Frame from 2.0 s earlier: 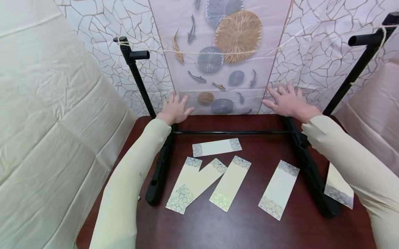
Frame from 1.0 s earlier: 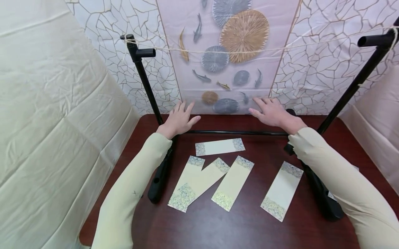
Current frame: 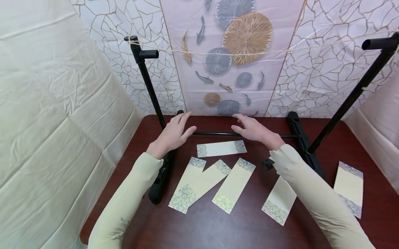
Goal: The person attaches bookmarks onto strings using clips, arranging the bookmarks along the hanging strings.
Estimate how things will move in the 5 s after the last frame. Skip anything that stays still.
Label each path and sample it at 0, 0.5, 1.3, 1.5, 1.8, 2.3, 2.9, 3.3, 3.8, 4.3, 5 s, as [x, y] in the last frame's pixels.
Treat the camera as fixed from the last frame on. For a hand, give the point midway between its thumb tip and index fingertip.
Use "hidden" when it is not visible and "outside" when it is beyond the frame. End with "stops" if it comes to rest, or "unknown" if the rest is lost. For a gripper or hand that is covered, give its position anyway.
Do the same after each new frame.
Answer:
cream bookmark with patterned ends: [222, 148] [222, 148] [222, 148] [222, 148] [220, 148] [223, 151] [225, 151] [226, 150] [227, 147] [226, 140] [226, 121]
red clothespin: hidden hidden [157, 146] [157, 146] [157, 146] [157, 146] [156, 146] [154, 140] [148, 131] [141, 127] [138, 115]
left hand: [197, 120] [185, 123] [165, 133] [162, 136] [160, 140] [160, 146] [159, 151] [157, 142] [152, 130] [146, 123] [142, 112]
right hand: [236, 121] [232, 133] [238, 144] [240, 145] [241, 145] [243, 151] [245, 147] [247, 150] [248, 148] [246, 139] [249, 125]

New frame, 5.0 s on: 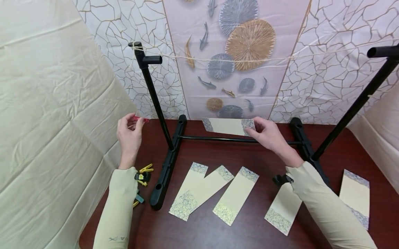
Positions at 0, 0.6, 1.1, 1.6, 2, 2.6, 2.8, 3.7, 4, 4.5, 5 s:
cream bookmark with patterned ends: [228, 127] [225, 119] [221, 114] [214, 116] [210, 114] [206, 106] [204, 103] [191, 99] [185, 96] [178, 94] [175, 94]
red clothespin: [140, 120] [143, 110] [146, 95] [155, 79] [164, 61] [179, 48] [182, 45] [169, 47] [167, 49] [168, 59] [171, 63]
left hand: [144, 116] [146, 106] [147, 93] [157, 75] [166, 56] [184, 42] [185, 38] [175, 38] [173, 42] [174, 51] [178, 54]
right hand: [251, 130] [246, 117] [240, 111] [234, 105] [229, 98] [217, 91] [212, 88] [196, 76] [191, 72] [185, 70] [181, 69]

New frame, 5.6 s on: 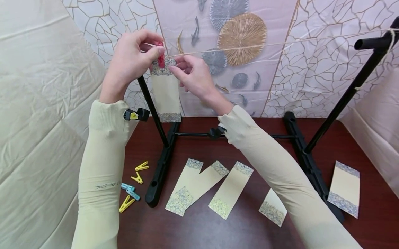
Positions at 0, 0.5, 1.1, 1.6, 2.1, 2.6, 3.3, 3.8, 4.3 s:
left hand: [168, 47] [151, 42] [138, 64] [134, 91] [138, 113] [147, 130] [157, 151] [157, 159] [156, 163]
right hand: [175, 66] [192, 83] [200, 106] [199, 124] [196, 139] [195, 152] [198, 162] [201, 169] [199, 166]

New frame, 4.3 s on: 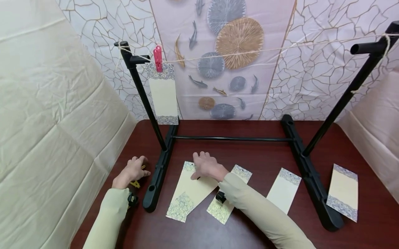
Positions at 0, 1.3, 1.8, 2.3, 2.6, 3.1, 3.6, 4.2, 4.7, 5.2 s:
cream bookmark with patterned ends: [183, 186] [186, 170] [191, 163] [193, 156] [195, 152] [196, 145] [197, 136] [196, 127] [197, 118] [195, 113]
yellow clothespin: [143, 167] [142, 157] [144, 148] [151, 144] [156, 139] [163, 128] [169, 109] [175, 86] [176, 62] [176, 50]
left hand: [154, 166] [148, 154] [150, 146] [157, 140] [163, 135] [170, 126] [177, 106] [182, 83] [183, 58] [182, 43]
right hand: [197, 169] [198, 145] [199, 139] [202, 130] [202, 125] [203, 119] [204, 109] [202, 101] [203, 91] [202, 85]

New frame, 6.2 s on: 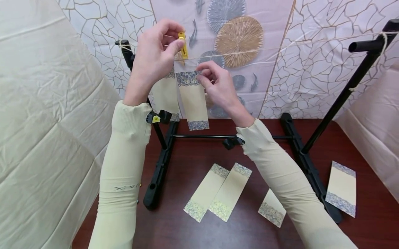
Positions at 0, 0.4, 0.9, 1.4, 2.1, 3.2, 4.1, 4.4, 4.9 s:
cream bookmark with patterned ends: [193, 101] [193, 99] [194, 100] [192, 97] stops
yellow clothespin: [183, 46] [183, 49] [179, 47] [182, 54] [186, 58] [187, 61] stops
left hand: [188, 39] [187, 43] [182, 39] [187, 47] [193, 51] [182, 54] [170, 94] [166, 108] [158, 122]
right hand: [201, 74] [200, 72] [200, 74] [199, 70] [201, 64] [212, 86] [210, 132] [211, 141] [212, 154]

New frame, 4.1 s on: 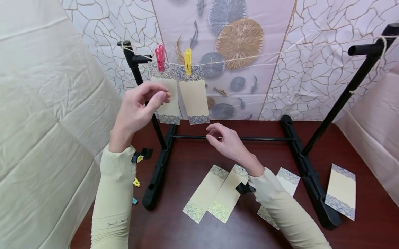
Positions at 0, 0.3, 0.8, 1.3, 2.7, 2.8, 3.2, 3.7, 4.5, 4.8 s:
cream bookmark with patterned ends: [206, 194] [206, 194] [206, 194] [206, 194] [205, 193] [204, 190] [203, 182] [204, 182] [204, 175] [206, 170]
yellow clothespin: [137, 183] [137, 183] [137, 183] [137, 183] [135, 182] [135, 182] [135, 181] [137, 173] [138, 153] [139, 149]
cream bookmark with patterned ends: [229, 194] [229, 194] [229, 194] [229, 194] [229, 194] [233, 198] [238, 201] stops
left hand: [171, 95] [167, 108] [158, 122] [153, 139] [139, 179] [139, 179] [139, 181] [140, 173] [141, 153] [142, 148]
right hand: [211, 133] [211, 142] [212, 155] [215, 163] [221, 172] [222, 172] [224, 170] [226, 167] [227, 163] [228, 161]

